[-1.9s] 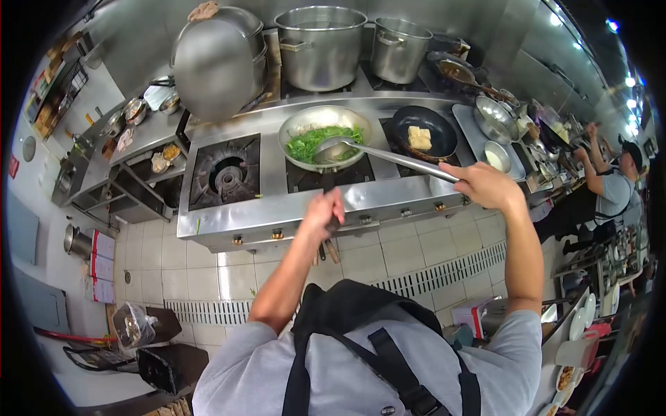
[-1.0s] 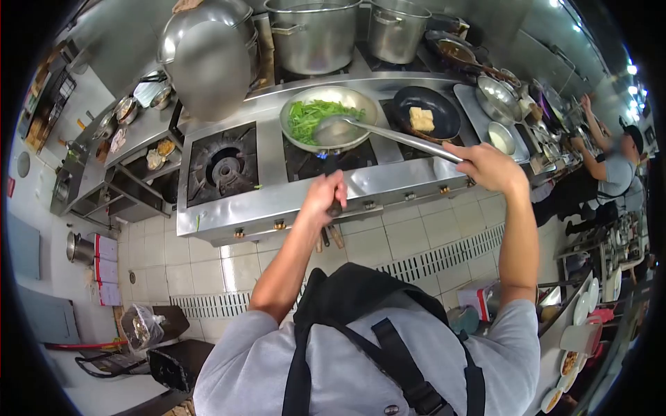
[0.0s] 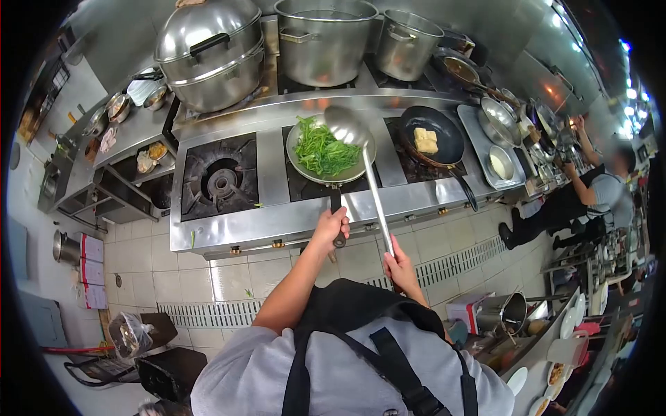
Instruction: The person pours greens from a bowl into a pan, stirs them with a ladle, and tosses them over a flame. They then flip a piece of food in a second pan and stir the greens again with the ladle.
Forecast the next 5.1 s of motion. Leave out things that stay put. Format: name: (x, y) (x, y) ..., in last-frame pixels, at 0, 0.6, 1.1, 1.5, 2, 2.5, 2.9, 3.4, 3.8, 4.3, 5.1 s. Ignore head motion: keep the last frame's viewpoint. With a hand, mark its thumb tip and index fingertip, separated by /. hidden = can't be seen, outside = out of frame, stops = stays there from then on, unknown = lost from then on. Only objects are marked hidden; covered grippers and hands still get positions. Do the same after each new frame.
silver frying pan with black handle: (331, 150) (326, 150) (328, 149) (328, 149) (328, 149) (328, 149) (336, 157) (341, 160) (331, 151) (334, 149) (326, 146)
long steel ladle with wooden grip: (374, 187) (378, 178) (396, 183) (387, 179) (373, 179) (378, 189) (403, 178) (414, 157) (377, 172) (341, 183) (341, 183)
leafy greens: (326, 151) (331, 154) (324, 150) (332, 157) (331, 148) (333, 158) (332, 169) (334, 115) (331, 159) stops
left hand: (345, 208)/(342, 213) (337, 213)/(339, 220) (346, 213)/(345, 218) (348, 213)/(349, 219) (326, 234)/(340, 244) (334, 233)/(340, 240) (344, 218)/(347, 234) (353, 237)/(353, 250) (340, 207)/(342, 216) (346, 202)/(355, 213) (411, 256)/(410, 262)
right hand: (387, 255)/(391, 235) (410, 223)/(403, 199) (431, 233)/(427, 208) (425, 224)/(420, 201) (415, 228)/(410, 204) (424, 226)/(418, 205) (480, 231)/(471, 207) (490, 208)/(478, 181) (420, 226)/(419, 199) (425, 238)/(421, 242) (471, 186)/(464, 192)

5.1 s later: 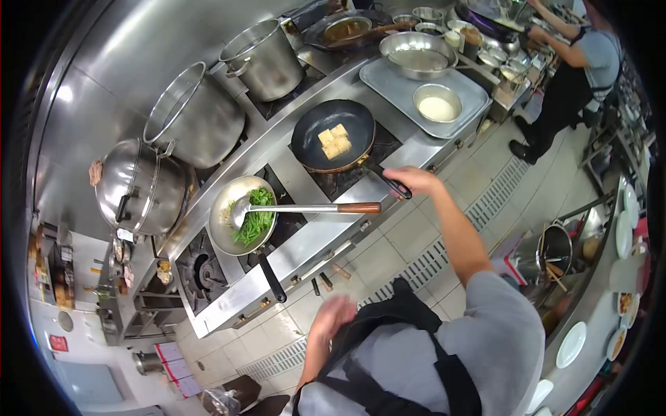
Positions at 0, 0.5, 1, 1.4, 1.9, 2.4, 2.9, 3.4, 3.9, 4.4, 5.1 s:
silver frying pan with black handle: (243, 215) (243, 215) (243, 215) (243, 215) (243, 215) (243, 215) (243, 215) (243, 215) (240, 220) (234, 223) (230, 226)
long steel ladle with wooden grip: (304, 208) (284, 232) (286, 248) (285, 246) (286, 254) (281, 250) (285, 253) (327, 195) (334, 213) (328, 226) (336, 208)
black frying pan: (333, 135) (343, 148) (336, 132) (311, 13) (360, 161) (335, 134) (329, 139) stops
block of fried tofu pieces: (334, 141) (353, 156) (339, 136) outside (367, 164) (330, 132) (323, 137) stops
left hand: (338, 293)/(347, 293) (284, 248)/(295, 244) (299, 292)/(308, 290) (300, 294)/(306, 293) (297, 297)/(303, 294) (297, 298)/(302, 294) (308, 304)/(307, 290) (269, 320)/(272, 309) (270, 278)/(276, 278) (257, 286)/(263, 287) (256, 288)/(263, 289)
right hand: (392, 168)/(393, 177) (381, 185)/(393, 195) (378, 168)/(391, 177) (382, 107)/(401, 113) (406, 218)/(416, 230) (365, 177)/(374, 186) (312, 259)/(318, 244) (287, 261)/(287, 239) (292, 277)/(293, 257) (280, 285)/(279, 267) (304, 274)/(303, 254)

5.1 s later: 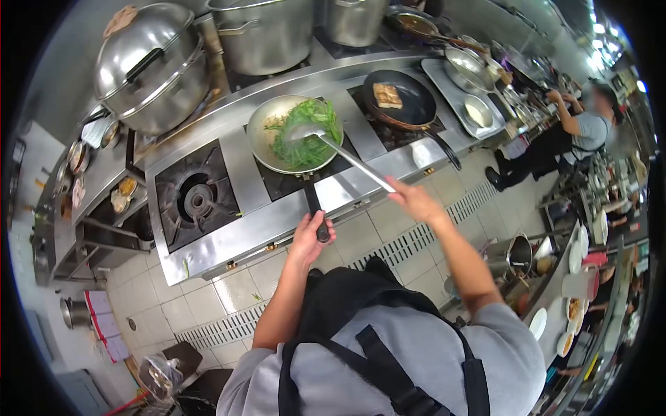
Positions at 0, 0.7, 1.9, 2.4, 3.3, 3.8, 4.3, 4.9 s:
silver frying pan with black handle: (296, 134) (291, 136) (298, 137) (297, 137) (294, 137) (294, 137) (293, 155) (295, 136)
long steel ladle with wooden grip: (360, 165) (367, 162) (376, 158) (357, 148) (347, 151) (341, 154) (410, 151) (395, 136)
leafy greens: (306, 135) (299, 140) (292, 138) (291, 138) (301, 142) (297, 141) (280, 164) (281, 141)
left hand: (318, 212)/(322, 216) (294, 250)/(308, 253) (313, 201)/(319, 207) (315, 213)/(320, 218) (308, 214)/(320, 218) (312, 198)/(325, 206) (317, 222)/(318, 237) (325, 209)/(329, 229)
right hand: (390, 202)/(388, 183) (396, 197)/(393, 177) (406, 185)/(402, 169) (378, 180)/(378, 165) (385, 183)/(384, 167) (383, 179)/(381, 163) (487, 159)/(468, 144) (460, 155)/(443, 137)

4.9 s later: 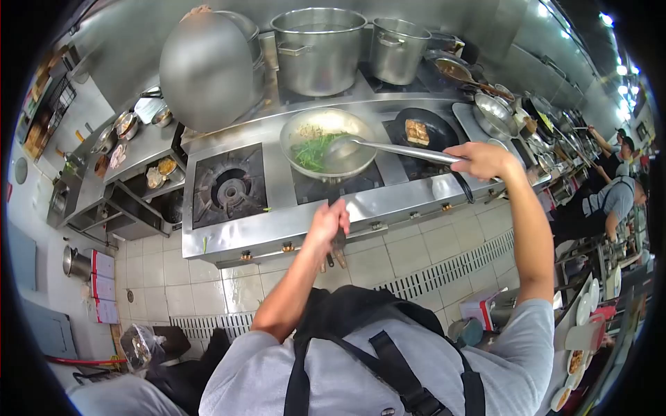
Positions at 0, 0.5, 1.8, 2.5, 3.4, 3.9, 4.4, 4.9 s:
silver frying pan with black handle: (329, 144) (335, 159) (330, 156) stops
long steel ladle with wooden grip: (408, 152) (402, 159) (401, 150) (387, 176) (389, 166) (383, 166) (366, 171) (375, 171)
leafy greens: (316, 152) (319, 153) (326, 155) (325, 155) (318, 154) (324, 157) (328, 154) (332, 154)
left hand: (342, 207)/(342, 224) (346, 224)/(345, 243) (342, 201)/(342, 208) (288, 305)/(290, 312) (280, 319)/(281, 326) (282, 313)/(284, 319) (278, 322)/(280, 326) (283, 316)/(284, 322)
right hand: (461, 171)/(450, 157) (447, 179)/(440, 165) (440, 189)/(437, 171) (423, 199)/(422, 190) (418, 193)/(419, 182) (412, 189)/(410, 177) (396, 195)/(394, 182) (397, 198)/(398, 187)

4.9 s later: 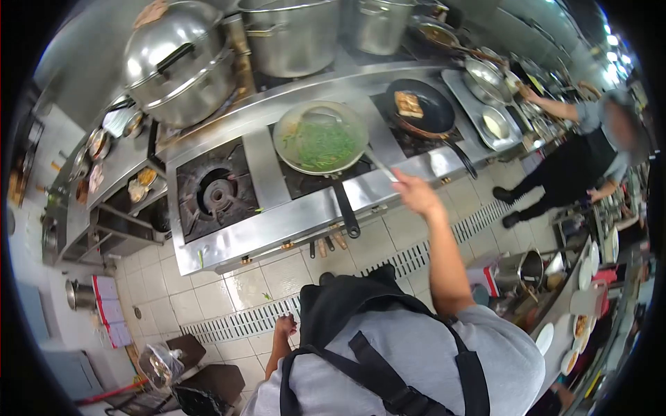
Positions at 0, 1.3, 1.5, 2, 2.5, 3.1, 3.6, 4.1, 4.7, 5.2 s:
silver frying pan with black handle: (322, 137) (322, 137) (322, 137) (322, 137) (326, 149) (341, 130) (346, 156) (345, 158) (334, 139) (335, 138)
long steel ladle with wooden grip: (373, 157) (380, 140) (373, 166) (390, 161) (424, 151) (430, 129) (423, 145) (429, 149) (420, 156) (419, 150)
leafy greens: (323, 144) (321, 143) (319, 150) (323, 127) (325, 159) (335, 125) (337, 128) (344, 124) (326, 149) (326, 144)
left hand: (293, 313)/(295, 319) (294, 306)/(296, 310) (297, 306)/(298, 310) (316, 263)/(324, 269) (353, 209)/(352, 220) (371, 204)/(369, 216) (368, 235)/(367, 248) (361, 234)/(360, 249) (354, 194)/(352, 206) (357, 199)/(358, 205)
right hand: (400, 184)/(399, 171) (411, 175)/(410, 159) (416, 190)/(410, 174) (426, 182)/(421, 169) (485, 155)/(471, 144) (487, 151)/(477, 135) (472, 168)/(463, 152) (474, 169)/(465, 153) (468, 170)/(459, 155) (459, 167)/(451, 152)

